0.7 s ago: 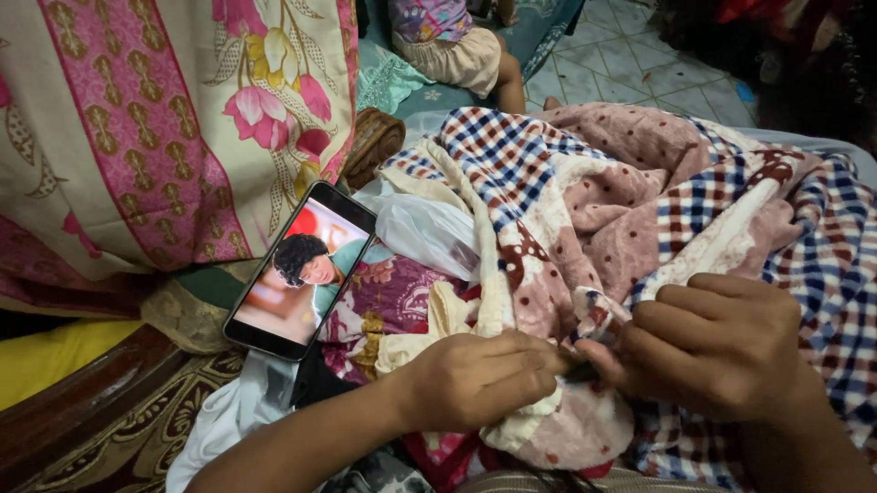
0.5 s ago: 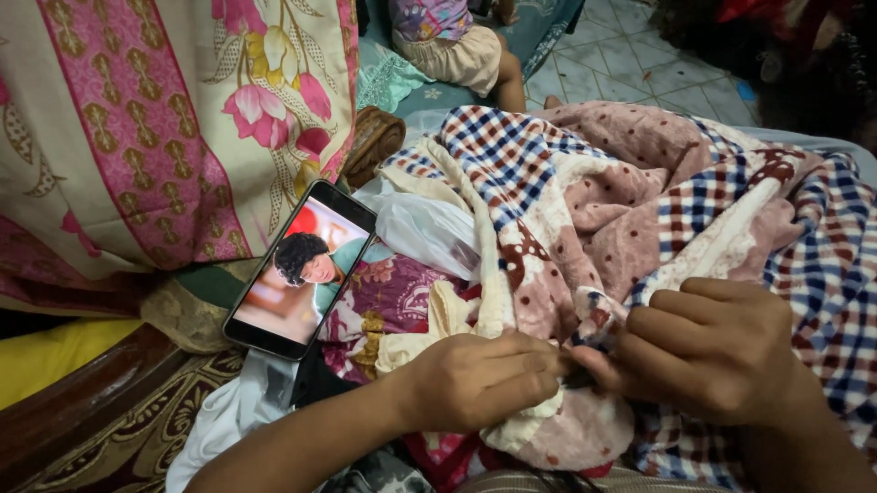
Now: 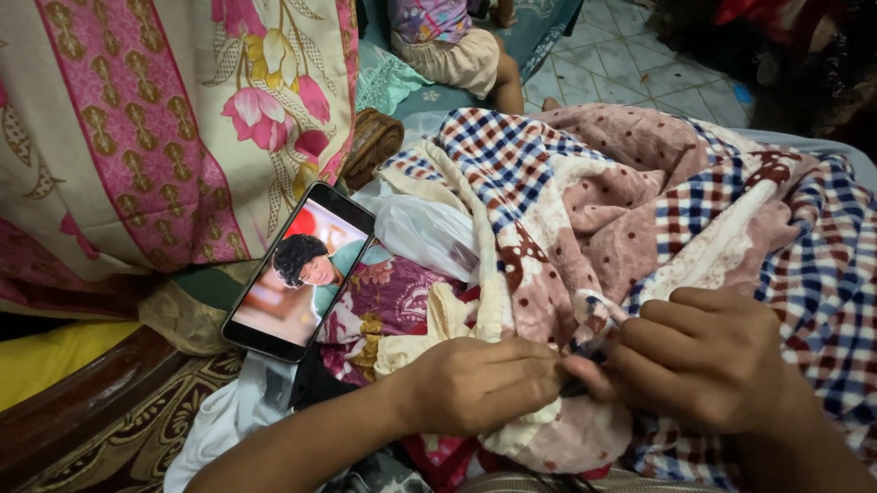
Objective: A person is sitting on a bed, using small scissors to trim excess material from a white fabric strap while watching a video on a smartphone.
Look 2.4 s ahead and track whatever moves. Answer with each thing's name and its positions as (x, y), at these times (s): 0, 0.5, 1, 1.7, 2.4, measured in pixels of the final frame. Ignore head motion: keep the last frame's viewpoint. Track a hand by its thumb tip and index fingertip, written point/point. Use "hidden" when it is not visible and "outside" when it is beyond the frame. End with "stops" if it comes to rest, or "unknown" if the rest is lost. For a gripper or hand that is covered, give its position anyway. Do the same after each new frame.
small dark scissors: (581, 362) (583, 362) (626, 339) (617, 332) (604, 332)
left hand: (544, 393)/(553, 385) (543, 398)/(553, 385) (544, 408)/(539, 396) (554, 385)/(557, 385) (535, 401)/(561, 395)
right hand: (563, 358)/(620, 361) (558, 370)/(617, 372) (658, 412)/(582, 313) (584, 348)/(576, 348) (580, 355)/(566, 337)

